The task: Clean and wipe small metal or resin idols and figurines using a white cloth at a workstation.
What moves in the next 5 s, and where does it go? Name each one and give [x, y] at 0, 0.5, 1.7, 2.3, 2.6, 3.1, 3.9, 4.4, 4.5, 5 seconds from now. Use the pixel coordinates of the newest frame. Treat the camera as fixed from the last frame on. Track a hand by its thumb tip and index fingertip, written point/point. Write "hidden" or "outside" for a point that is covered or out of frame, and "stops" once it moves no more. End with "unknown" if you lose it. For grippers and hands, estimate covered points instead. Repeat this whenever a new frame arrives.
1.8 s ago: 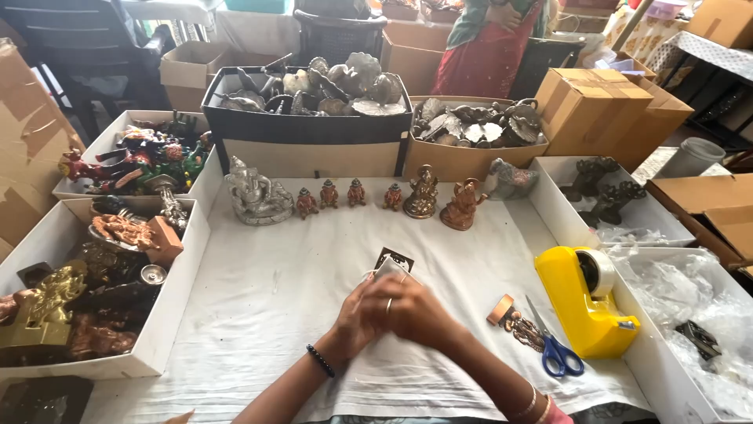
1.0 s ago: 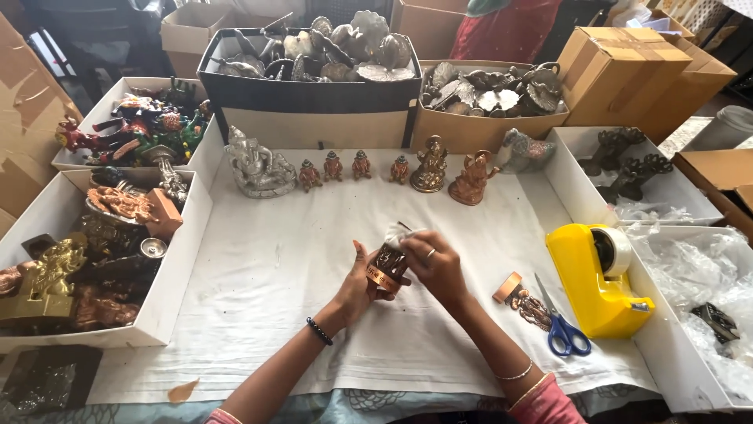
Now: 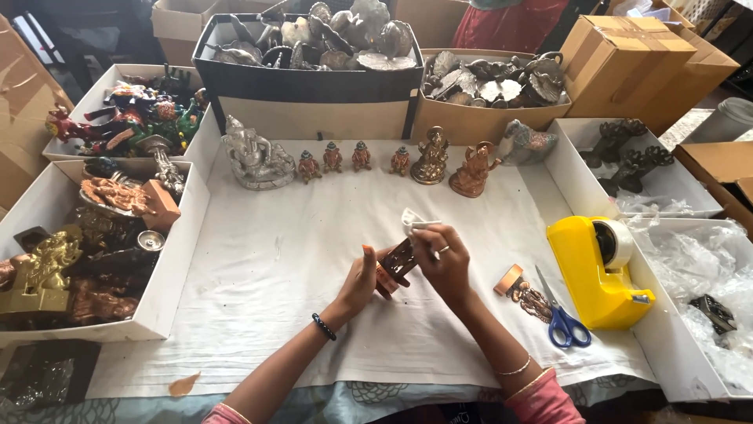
dark copper cut-out plaque idol: [399, 260] [398, 260] [389, 255] [386, 245] [400, 249] [396, 249] [396, 251] [402, 245] stops
small white wiping cloth: [413, 221] [375, 254] [394, 248] [394, 247] [413, 235] [412, 239] [404, 242] [388, 242] [387, 245] [395, 263]
left hand: [366, 247]/[405, 249] [405, 287]/[388, 274] [397, 266]/[387, 243] [392, 271]/[376, 231] [398, 279]/[389, 238] [398, 280]/[390, 237] [398, 281]/[391, 236] [388, 270]/[390, 235] [382, 265]/[389, 233] [382, 257]/[390, 236]
right hand: [414, 237]/[417, 231] [386, 267]/[377, 250] [417, 247]/[404, 245] [399, 268]/[385, 255] [418, 236]/[418, 230] [414, 243]/[417, 232] [413, 249]/[404, 238] [399, 259]/[389, 241] [394, 265]/[383, 245] [401, 274]/[392, 262]

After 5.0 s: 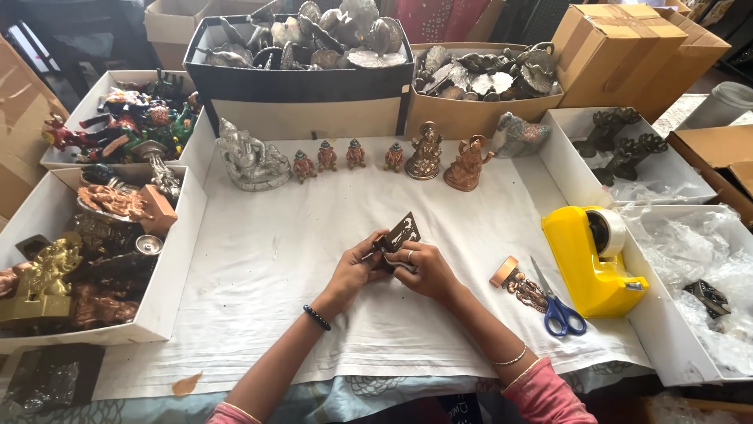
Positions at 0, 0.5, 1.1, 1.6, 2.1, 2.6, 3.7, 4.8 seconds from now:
dark copper cut-out plaque idol: [399, 237] [397, 235] [393, 236] [395, 237] [397, 237] [394, 235] [385, 230] [386, 227]
small white wiping cloth: [392, 259] [390, 258] [394, 235] [389, 255] [400, 260] [388, 239] [385, 249] [406, 232]
left hand: [379, 253]/[386, 232] [376, 248]/[384, 230] [376, 248]/[384, 227] [377, 252]/[389, 232] [375, 249]/[386, 230] [371, 244]/[379, 225] [366, 239]/[375, 233] [366, 240]/[370, 224]
right hand: [398, 269]/[389, 258] [398, 273]/[384, 256] [410, 250]/[400, 231] [402, 265]/[386, 249] [408, 268]/[398, 263] [394, 262]/[384, 237] [394, 269]/[381, 252] [411, 249]/[400, 235]

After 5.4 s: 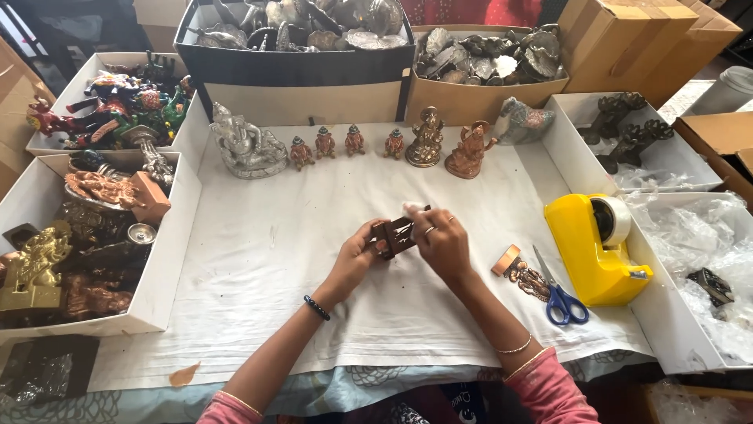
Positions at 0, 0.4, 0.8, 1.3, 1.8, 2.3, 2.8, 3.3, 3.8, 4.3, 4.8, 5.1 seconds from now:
dark copper cut-out plaque idol: [400, 233] [397, 219] [395, 221] [397, 224] [395, 227] [389, 214] [389, 215] [394, 220] [398, 229] [402, 223] [399, 235] [399, 236]
small white wiping cloth: [413, 212] [386, 237] [421, 207] [422, 202] [417, 203] [428, 199] [419, 204] [416, 205] [415, 203] [395, 227] [396, 236] [408, 241]
left hand: [383, 242]/[388, 221] [375, 234]/[379, 216] [377, 234]/[379, 217] [379, 240]/[382, 220] [378, 243]/[382, 222] [380, 250]/[393, 237] [383, 251]/[391, 238] [389, 252]/[393, 245] [395, 260]/[399, 250] [395, 258]/[395, 255] [385, 255]/[391, 229] [383, 257]/[390, 231]
right hand: [418, 225]/[407, 205] [397, 247]/[385, 232] [424, 226]/[417, 204] [424, 222]/[416, 202] [418, 224]/[412, 203] [433, 214]/[430, 196] [425, 223]/[416, 207] [422, 223]/[412, 206] [424, 227]/[412, 206] [406, 246]/[389, 233] [388, 267]/[384, 242] [388, 266]/[410, 248]

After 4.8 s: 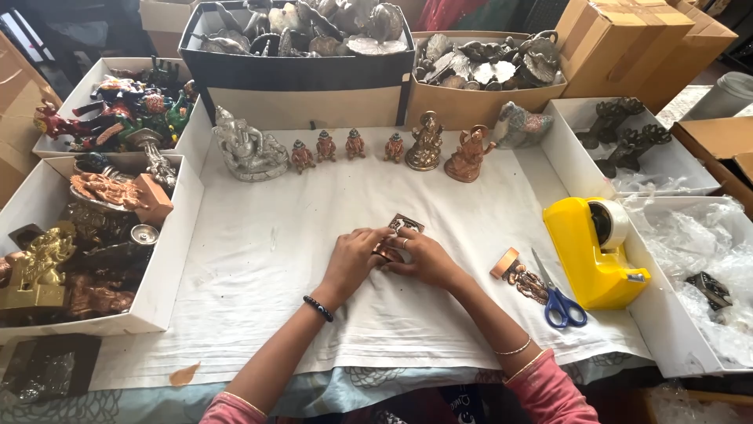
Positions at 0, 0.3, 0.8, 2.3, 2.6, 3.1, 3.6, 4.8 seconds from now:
small white wiping cloth: [394, 239] [406, 244] [385, 253] [425, 231] [404, 220] [421, 209] [400, 224] [383, 249]
left hand: [383, 258]/[389, 232] [382, 259]/[389, 234] [381, 262]/[378, 209] [401, 268]/[395, 232] [393, 251]/[392, 240] [394, 249]/[391, 240] [394, 249]/[391, 242] [387, 258]/[393, 228]
right hand: [386, 270]/[382, 245] [387, 268]/[408, 251] [385, 248]/[382, 238] [419, 240]/[415, 233] [406, 235]/[410, 216] [421, 226]/[423, 207] [406, 240]/[398, 229] [388, 267]/[384, 262]

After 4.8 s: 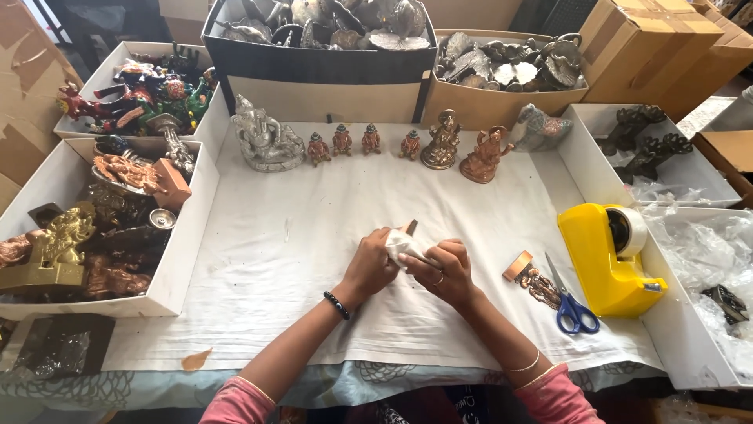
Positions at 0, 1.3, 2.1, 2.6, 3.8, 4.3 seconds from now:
dark copper cut-out plaque idol: [407, 232] [395, 222] [398, 252] [400, 246] [403, 247] [396, 252]
small white wiping cloth: [401, 246] hidden [429, 238] [414, 222] [443, 233] [416, 230]
left hand: [402, 255]/[409, 226] [374, 243]/[380, 214] [406, 268]/[408, 242] [397, 261]/[395, 222] [395, 256]/[401, 222] [398, 259]/[389, 221]
right hand: [405, 265]/[401, 258] [401, 261]/[383, 230] [422, 244]/[419, 237] [429, 226]/[413, 224] [460, 211]/[423, 199] [439, 225]/[441, 209]

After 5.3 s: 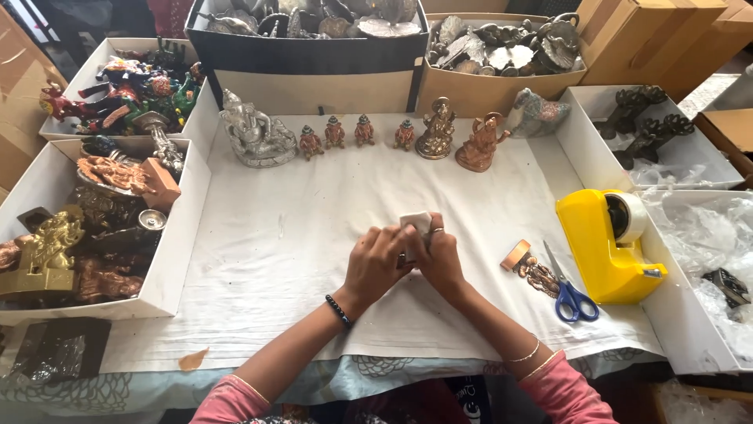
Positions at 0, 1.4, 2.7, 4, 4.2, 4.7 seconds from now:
dark copper cut-out plaque idol: [400, 257] [406, 222] [407, 259] [394, 227] [393, 227] [383, 228]
small white wiping cloth: [415, 226] [475, 198] [414, 222] [417, 204] [413, 216] [414, 219]
left hand: [414, 266]/[410, 226] [396, 230]/[397, 225] [396, 236]/[407, 219] [376, 216]/[391, 220] stops
right hand: [411, 230]/[418, 218] [512, 188]/[486, 171] [426, 213]/[402, 205] [426, 215]/[433, 209] [429, 221]/[435, 221] [449, 211]/[433, 197]

